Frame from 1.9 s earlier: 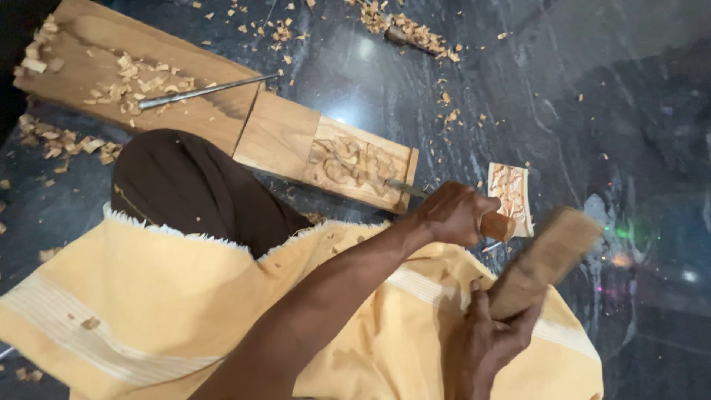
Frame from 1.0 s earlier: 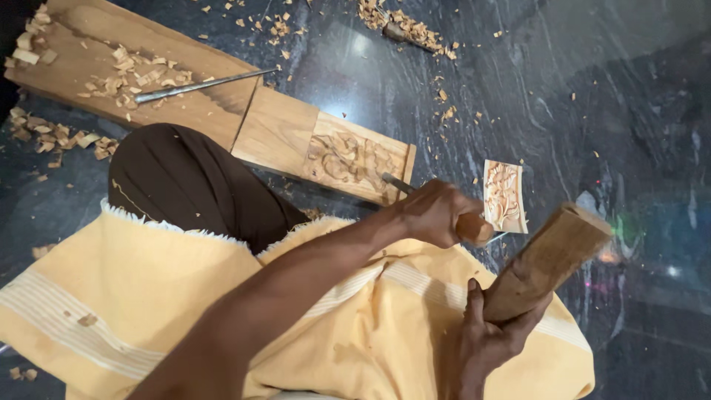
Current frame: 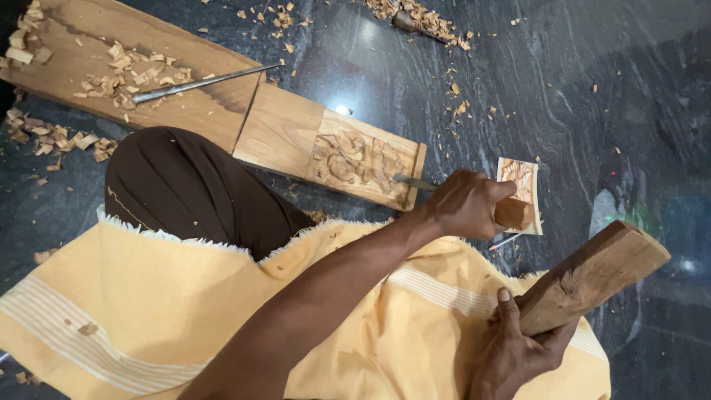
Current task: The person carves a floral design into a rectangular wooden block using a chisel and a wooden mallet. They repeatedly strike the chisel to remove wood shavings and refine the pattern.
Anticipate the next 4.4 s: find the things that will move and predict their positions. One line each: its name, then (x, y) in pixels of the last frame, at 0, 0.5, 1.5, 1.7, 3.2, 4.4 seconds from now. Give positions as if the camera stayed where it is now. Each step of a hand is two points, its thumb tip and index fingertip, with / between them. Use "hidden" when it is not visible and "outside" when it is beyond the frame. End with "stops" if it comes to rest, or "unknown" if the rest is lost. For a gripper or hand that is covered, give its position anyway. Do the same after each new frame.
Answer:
chisel with orange wooden handle: (464, 199) (463, 195) (457, 200) (446, 192) (470, 184) (467, 175)
wooden block mallet: (589, 279) (593, 275) (541, 243) (527, 237) (631, 276) (616, 197)
left hand: (502, 221)/(498, 207) (501, 215)/(498, 199) (493, 220)/(487, 206) (483, 217)/(490, 197) (515, 201)/(516, 177) (516, 182)/(508, 166)
right hand: (502, 293)/(551, 290) (504, 289)/(582, 289) (500, 282)/(578, 279) (491, 283)/(568, 269) (542, 288)/(580, 289) (553, 242)/(608, 228)

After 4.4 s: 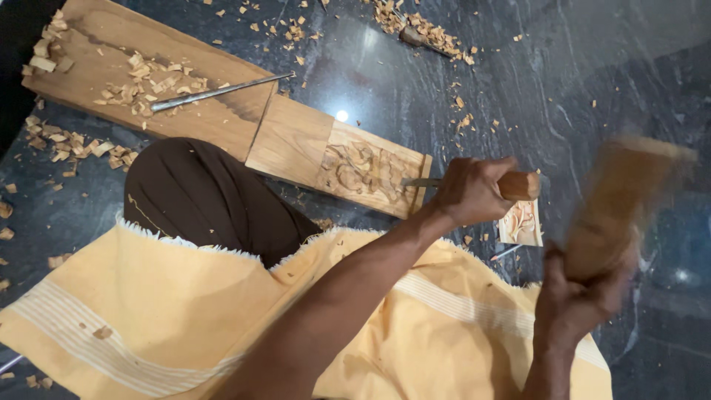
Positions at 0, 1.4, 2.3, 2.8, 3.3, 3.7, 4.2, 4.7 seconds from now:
wooden block mallet: (617, 209) (664, 276) (632, 253) (629, 250) (582, 223) (606, 212) (609, 202) (614, 200)
left hand: (519, 192)/(512, 176) (514, 203)/(501, 191) (523, 195)/(523, 178) (523, 196)/(523, 180) (514, 190)/(518, 178) (510, 183)/(520, 170) (512, 179)/(515, 165) (508, 173)/(514, 157)
right hand: (555, 252)/(608, 239) (575, 283)/(661, 289) (563, 268)/(587, 271) (558, 266)/(584, 269) (538, 257)/(589, 248) (544, 241)/(589, 232) (542, 227)/(580, 221) (538, 225)/(569, 217)

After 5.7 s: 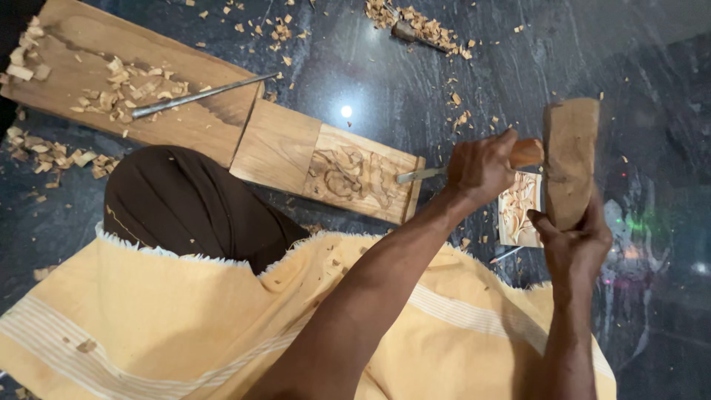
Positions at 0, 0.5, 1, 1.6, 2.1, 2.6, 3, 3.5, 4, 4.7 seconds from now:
wooden block mallet: (570, 163) (578, 151) (592, 150) (646, 209) (649, 205) (647, 206) (635, 204) (589, 179) (573, 177) (569, 168)
left hand: (505, 154)/(511, 140) (503, 155)/(510, 130) (500, 161)/(506, 123) (540, 187)/(533, 168) (532, 182)/(520, 157) (537, 174)/(519, 151) (514, 166)/(515, 152) (501, 165)/(519, 138) (505, 165)/(514, 150) (504, 157)/(510, 140)
right hand: (535, 204)/(585, 175) (549, 205)/(595, 178) (550, 201)/(616, 166) (568, 234)/(604, 228) (575, 231)/(606, 227) (573, 234)/(605, 227) (563, 233)/(594, 227) (532, 216)/(569, 202) (521, 217)/(548, 204) (533, 206)/(565, 186)

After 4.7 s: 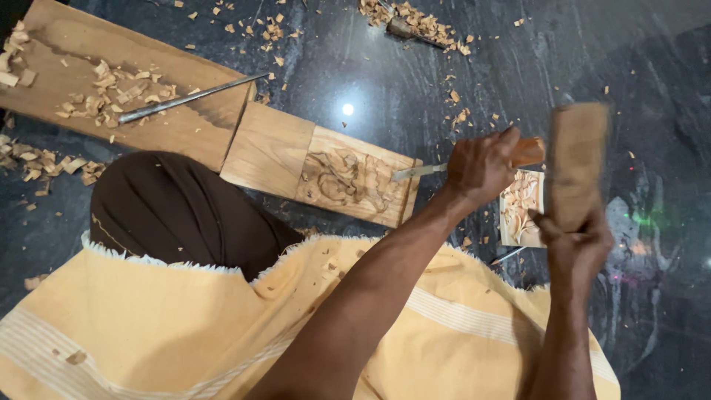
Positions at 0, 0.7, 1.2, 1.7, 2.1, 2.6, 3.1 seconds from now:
chisel with orange wooden handle: (470, 163) (470, 158) (464, 153) (488, 159) (477, 165) stops
wooden block mallet: (577, 167) (572, 147) (574, 147) (663, 208) (669, 220) stops
left hand: (508, 156)/(514, 138) (508, 152)/(509, 131) (498, 141)/(498, 121) (546, 153)/(543, 138) (527, 159)/(524, 141) stops
right hand: (539, 207)/(572, 186) (548, 192)/(586, 167) (540, 200)/(587, 174) (601, 224)/(627, 225) (611, 235)/(633, 237) stops

